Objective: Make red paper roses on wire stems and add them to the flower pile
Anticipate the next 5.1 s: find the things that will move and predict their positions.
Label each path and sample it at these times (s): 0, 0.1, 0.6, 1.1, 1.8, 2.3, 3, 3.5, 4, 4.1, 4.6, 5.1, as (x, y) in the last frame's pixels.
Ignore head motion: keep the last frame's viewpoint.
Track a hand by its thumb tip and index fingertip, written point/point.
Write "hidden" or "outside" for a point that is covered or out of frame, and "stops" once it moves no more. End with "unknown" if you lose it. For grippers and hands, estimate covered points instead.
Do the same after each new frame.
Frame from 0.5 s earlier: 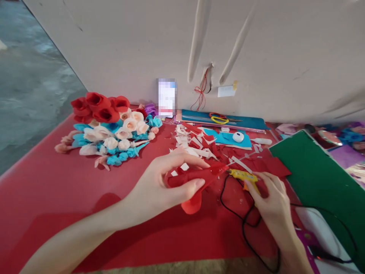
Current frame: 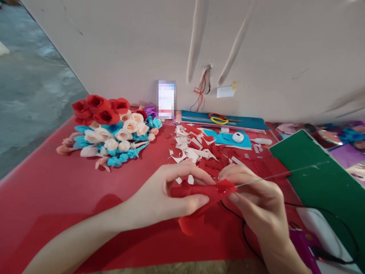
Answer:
red paper rose on a wire stem: (197, 195) (196, 195) (198, 208) (200, 216) (199, 198) (195, 188) (195, 187) (198, 186) (187, 184) (181, 182) (176, 179) (176, 181)
left hand: (203, 195)/(210, 188) (203, 196)/(211, 189) (207, 204)/(216, 198) (209, 211)/(218, 200) (206, 201)/(215, 192) (202, 190)/(211, 183) (201, 189)/(213, 181) (199, 186)/(210, 176) (204, 182)/(205, 187) (201, 179)/(201, 186) (197, 174)/(197, 183) (199, 176)/(198, 183)
right hand: (226, 192)/(222, 183) (225, 196)/(223, 186) (226, 204)/(225, 196) (231, 215)/(226, 208) (228, 216)/(229, 192) (223, 189)/(224, 182) (236, 181)/(234, 178) (278, 165)/(279, 169) (215, 180)/(215, 181) (225, 173)/(224, 174) (239, 159)/(236, 163) (242, 166)/(243, 194)

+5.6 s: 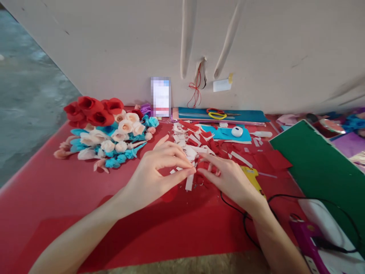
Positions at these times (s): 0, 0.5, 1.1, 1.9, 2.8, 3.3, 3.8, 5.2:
red paper rose on a wire stem: (167, 172) (171, 178) (188, 168) (195, 184) (198, 182) (200, 180) (198, 178) (209, 213)
left hand: (193, 169)/(190, 177) (196, 174)/(197, 178) (189, 165)/(196, 161) (197, 198)/(208, 197) (200, 193)/(206, 193) (205, 197)/(208, 193) (200, 186)/(201, 188) (193, 161)/(179, 167)
right hand: (204, 170)/(199, 155) (212, 179)/(202, 174) (210, 178)/(197, 172) (202, 194)/(195, 188) (205, 189)/(200, 188) (203, 187)/(196, 185) (205, 183)/(200, 192) (210, 174)/(203, 150)

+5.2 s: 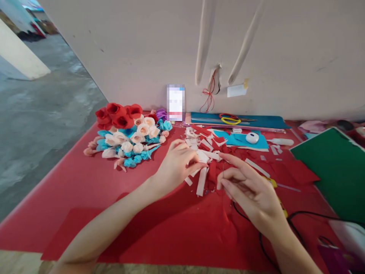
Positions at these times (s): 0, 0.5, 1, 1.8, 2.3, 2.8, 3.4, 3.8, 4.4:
red paper rose on a wire stem: (225, 221) (226, 217) (222, 221) hidden hidden hidden (216, 237) (227, 239) (210, 135)
left hand: (208, 166)/(193, 171) (202, 165)/(208, 163) (202, 172)/(208, 175) (202, 168)/(205, 168) (205, 175)/(211, 171) (207, 177)/(212, 174) (217, 186)/(222, 187) (213, 186)/(219, 192) (211, 173)/(207, 172)
right hand: (225, 181)/(219, 156) (228, 182)/(218, 159) (218, 203)/(206, 169) (221, 195)/(210, 163) (213, 205)/(202, 169) (216, 199)/(210, 162) (226, 161)/(222, 147) (210, 165)/(204, 158) (205, 186)/(199, 188)

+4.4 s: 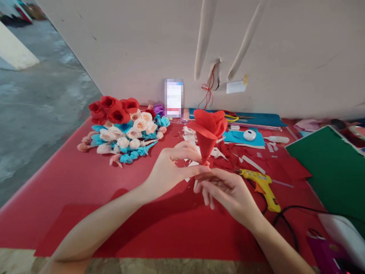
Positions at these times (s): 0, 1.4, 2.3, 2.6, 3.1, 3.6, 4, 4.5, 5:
red paper rose on a wire stem: (209, 131) (210, 150) (248, 134) (248, 133) (229, 135) (227, 138) (226, 138) (198, 159) (252, 145)
red paper petal: (121, 195) (121, 195) (121, 195) (121, 195) (121, 195) (114, 208) (106, 212) (157, 213) (229, 169)
left hand: (210, 168)/(206, 168) (207, 165)/(208, 168) outside unknown
right hand: (203, 182)/(197, 183) (209, 180)/(203, 189) (229, 161)/(220, 164) (235, 162)/(226, 166) (223, 163)/(218, 168) (221, 167)/(216, 172) (220, 165)/(215, 170) (195, 185)/(189, 187) (230, 176)/(222, 173)

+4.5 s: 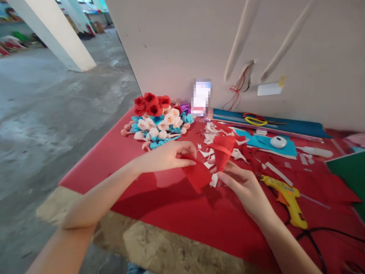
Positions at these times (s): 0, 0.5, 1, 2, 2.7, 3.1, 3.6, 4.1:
red paper rose on a wire stem: (223, 151) (282, 142) (279, 154) (210, 195) (207, 214) (213, 202) (212, 207) (214, 188)
red paper petal: (197, 172) (262, 141) (254, 134) hidden (219, 153) (222, 149) (226, 146) (231, 140)
left hand: (195, 161)/(193, 159) (230, 154)/(236, 139) (230, 152)/(233, 159) (203, 172)/(224, 191) (201, 191)/(203, 198) (204, 189)/(198, 195) (203, 185)/(201, 188) (206, 172)/(212, 178)
right hand: (218, 172)/(212, 173) (255, 168)/(246, 164) (248, 167)/(246, 165) (232, 176)/(225, 178) (224, 191)/(225, 198) unknown

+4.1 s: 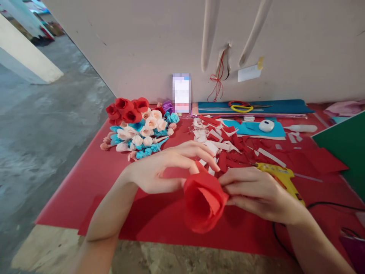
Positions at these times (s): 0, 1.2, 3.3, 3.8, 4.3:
red paper rose on a wire stem: (204, 202) (221, 154) hidden hidden (241, 176)
red paper petal: (200, 169) (223, 196) (223, 153) (226, 164) (216, 157)
left hand: (192, 187)/(199, 193) (200, 162)/(205, 151) (215, 164)/(212, 185) (220, 182)/(217, 205) (224, 188)/(223, 195)
right hand: (226, 196)/(223, 199) (233, 177)/(224, 192) unknown

